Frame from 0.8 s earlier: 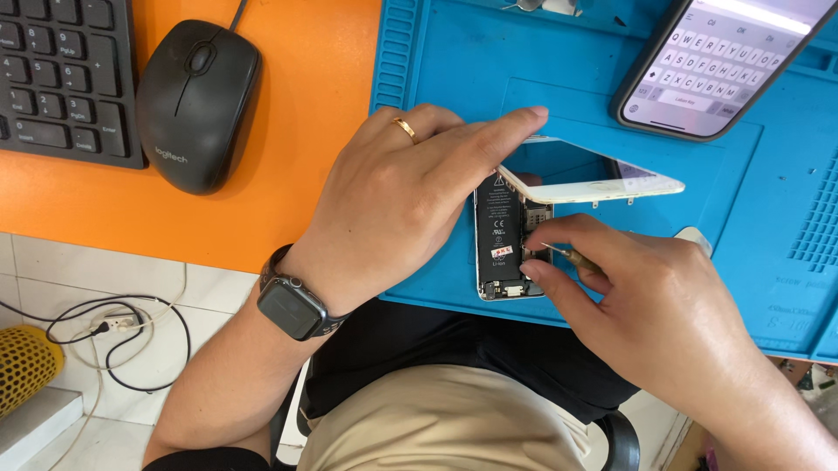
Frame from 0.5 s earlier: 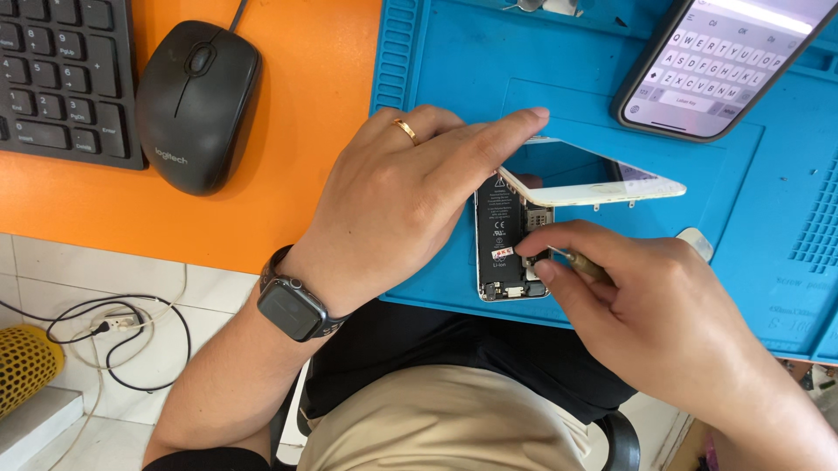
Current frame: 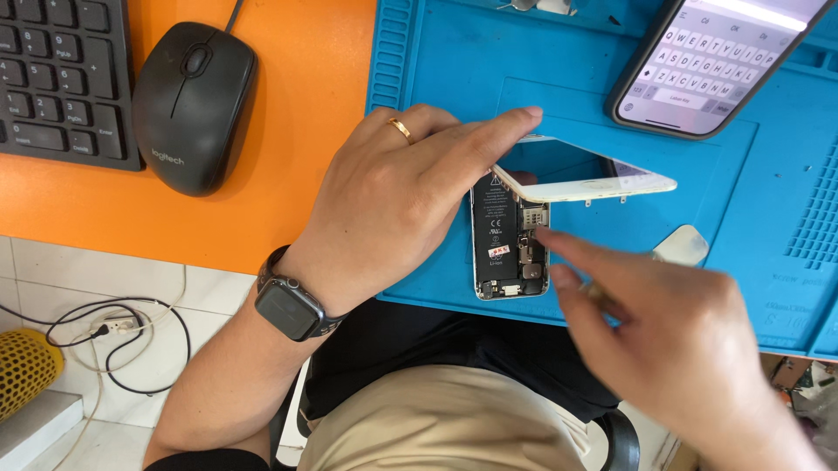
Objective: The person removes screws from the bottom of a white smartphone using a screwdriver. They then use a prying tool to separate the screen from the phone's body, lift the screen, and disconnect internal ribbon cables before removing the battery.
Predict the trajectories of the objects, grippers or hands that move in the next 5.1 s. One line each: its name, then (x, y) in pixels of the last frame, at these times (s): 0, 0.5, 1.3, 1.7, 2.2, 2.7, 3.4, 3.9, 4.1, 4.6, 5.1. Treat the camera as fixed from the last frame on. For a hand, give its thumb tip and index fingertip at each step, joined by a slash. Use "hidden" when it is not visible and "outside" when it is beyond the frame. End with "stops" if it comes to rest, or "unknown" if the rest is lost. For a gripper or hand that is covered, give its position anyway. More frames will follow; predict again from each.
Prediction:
small gold-handled screwdriver: (602, 300) (575, 311) (557, 302) (548, 326) (573, 304) (596, 284) (591, 241) (589, 281) (575, 262) (576, 280) (823, 341)
black phone battery: (495, 228) (495, 228) (495, 228) (494, 226) (724, 219) (656, 220) stops
white smartphone screen panel: (576, 169) (576, 168) (580, 171) (579, 172) (582, 169) (576, 170) (577, 171) (574, 170) (575, 172) (572, 176) (558, 179)
right hand: (567, 278)/(543, 243) (542, 273)/(535, 246) (540, 269)/(533, 270) (512, 268)/(531, 261) (748, 259)/(767, 260) (573, 253)/(565, 229) (554, 239)/(565, 227) (566, 286)/(569, 278) (553, 273)/(557, 258) (573, 275)/(549, 259) (722, 278)/(706, 247)

